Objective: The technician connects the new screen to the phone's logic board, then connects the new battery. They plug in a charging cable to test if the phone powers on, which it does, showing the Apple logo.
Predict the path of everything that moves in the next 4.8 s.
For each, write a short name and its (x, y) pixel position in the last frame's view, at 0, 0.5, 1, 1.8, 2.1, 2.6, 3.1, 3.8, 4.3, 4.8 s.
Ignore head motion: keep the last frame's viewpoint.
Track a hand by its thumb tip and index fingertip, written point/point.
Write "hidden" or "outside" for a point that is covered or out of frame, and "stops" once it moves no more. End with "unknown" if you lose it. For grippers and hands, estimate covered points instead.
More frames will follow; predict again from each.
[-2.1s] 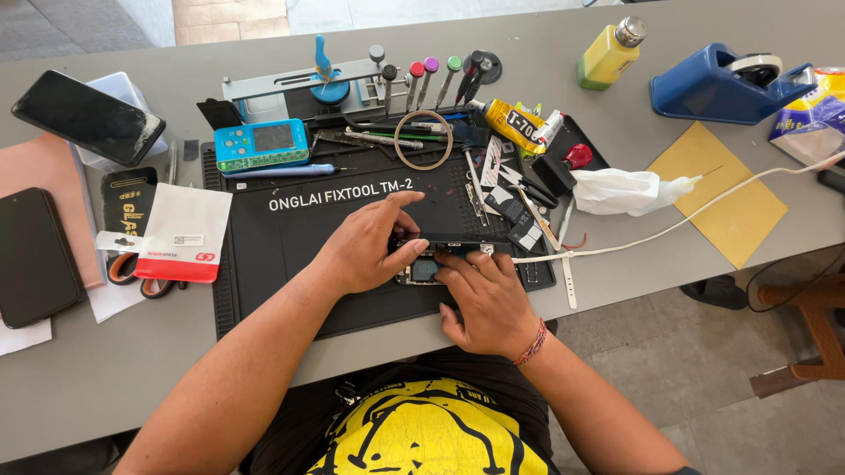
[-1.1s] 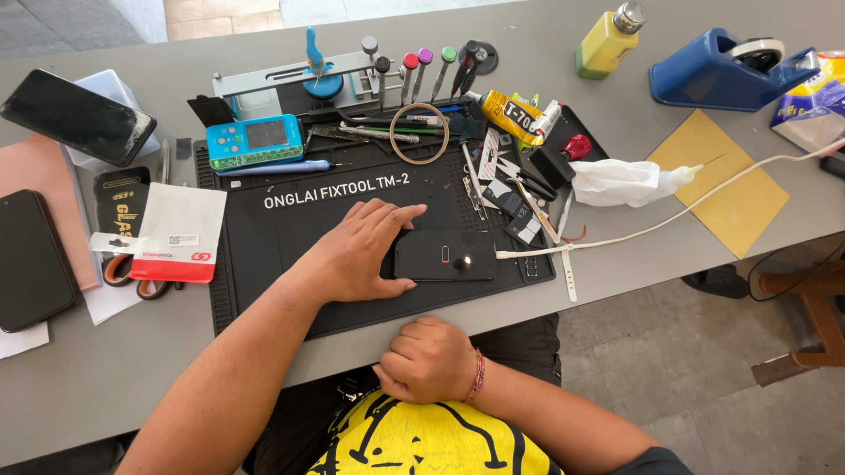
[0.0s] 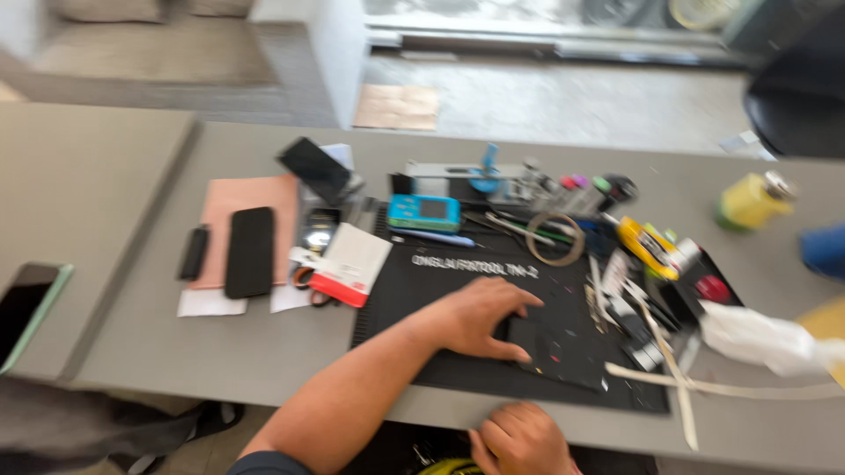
left hand: (525, 367)/(541, 313) (524, 365)/(537, 312) (518, 383)/(545, 321) (517, 381)/(544, 316) (476, 282)/(446, 285) (256, 298)/(257, 305) (226, 289)/(233, 311) (526, 381)/(537, 301) (514, 381)/(534, 308) (515, 379)/(535, 308)

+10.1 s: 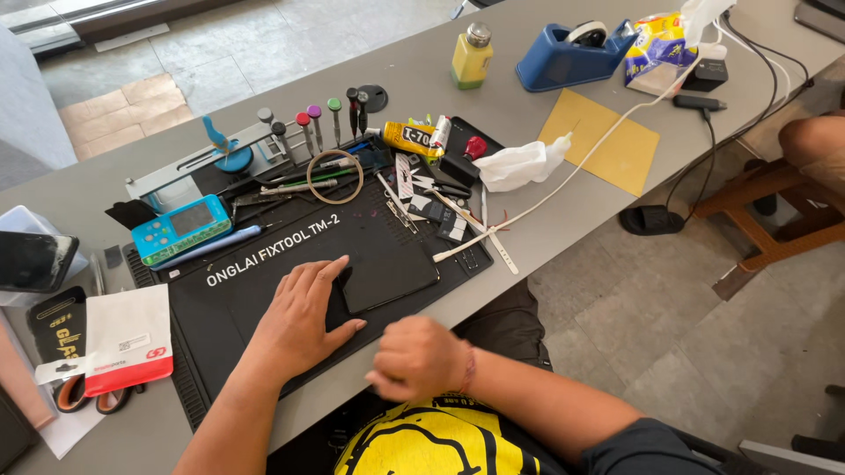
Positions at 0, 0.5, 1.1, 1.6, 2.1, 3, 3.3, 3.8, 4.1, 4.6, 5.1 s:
large smartphone in dark case: (11, 429) (11, 429) (11, 429) (11, 429) (11, 429) (11, 429) outside outside outside outside outside
left hand: (360, 329)/(346, 267) (360, 328)/(343, 269) (362, 326)/(348, 270) (361, 325)/(348, 270) (360, 327)/(347, 271) (101, 305)/(31, 284) (0, 397)/outside (25, 409)/outside (20, 405)/outside outside (48, 367)/outside
right hand: (370, 381)/(397, 383) (510, 245)/(506, 225) (505, 229)/(502, 221) (497, 248)/(487, 233) (498, 244)/(492, 229) (506, 227)/(496, 222) stops

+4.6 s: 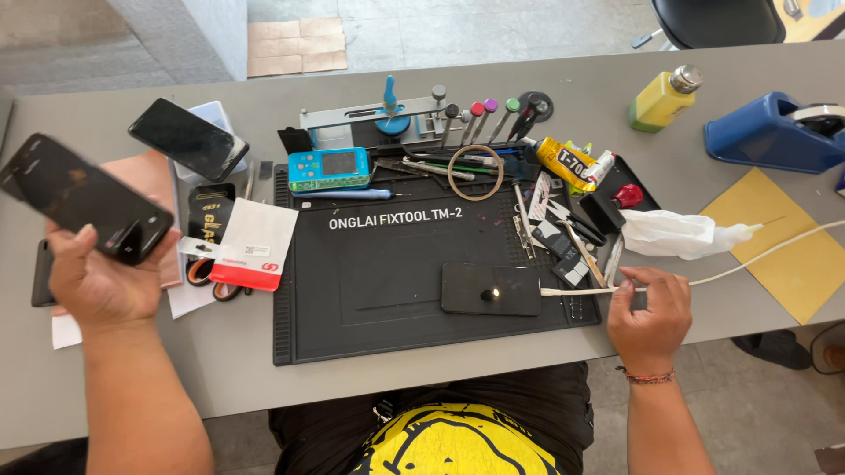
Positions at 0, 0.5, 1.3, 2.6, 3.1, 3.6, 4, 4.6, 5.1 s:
large smartphone in dark case: (86, 198) (147, 177) (143, 181) (144, 181) (140, 182) stops
left hand: (96, 244)/(73, 200) (204, 243)/(132, 175) (200, 247)/(131, 179) (179, 254)/(127, 180) (173, 232)/(124, 181) (141, 219)/(121, 181) (173, 233)/(120, 179) (148, 242)/(125, 177) (146, 244)/(122, 176)

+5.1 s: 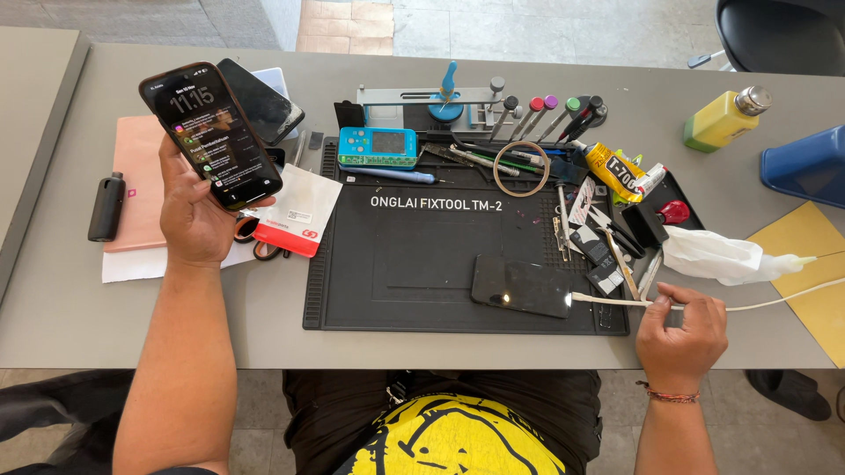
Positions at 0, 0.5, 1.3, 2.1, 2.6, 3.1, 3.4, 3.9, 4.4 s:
large smartphone in dark case: (210, 136) (210, 137) (211, 138) (213, 137) (212, 137) (210, 137) (210, 137) (224, 162) (202, 135)
left hand: (208, 195)/(193, 127) (191, 177)/(193, 126) (172, 178)/(190, 128) (178, 177)/(193, 129) (176, 176)/(191, 128) (175, 175)/(190, 127) (182, 179)/(189, 129) (198, 151)/(238, 133) (181, 182)/(174, 127)

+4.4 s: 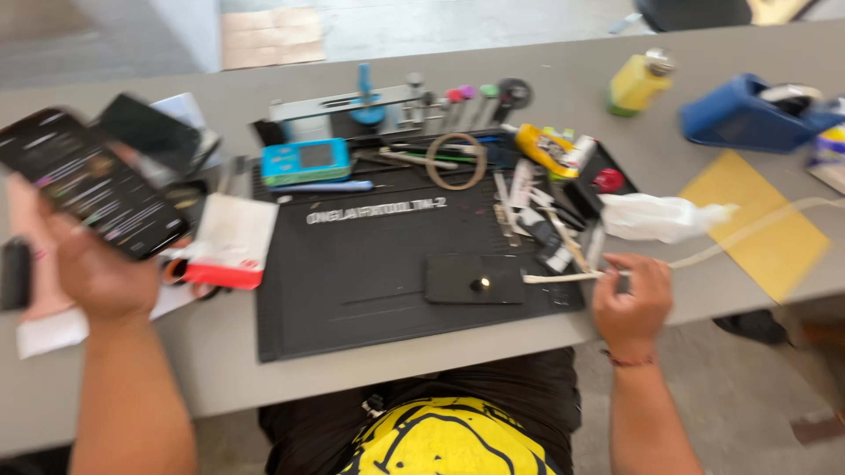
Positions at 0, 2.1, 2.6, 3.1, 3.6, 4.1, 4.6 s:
large smartphone in dark case: (90, 182) (109, 173) (96, 183) (102, 223) (64, 181) (55, 189) (58, 204)
left hand: (73, 237)/(53, 178) (146, 240)/(79, 178) (113, 245)/(65, 187) (87, 233)/(111, 214) (154, 245)/(42, 185) (95, 240)/(32, 185) (57, 229)/(29, 200)
right hand: (620, 279)/(609, 268) (626, 261)/(634, 272) (622, 276)/(612, 267) stops

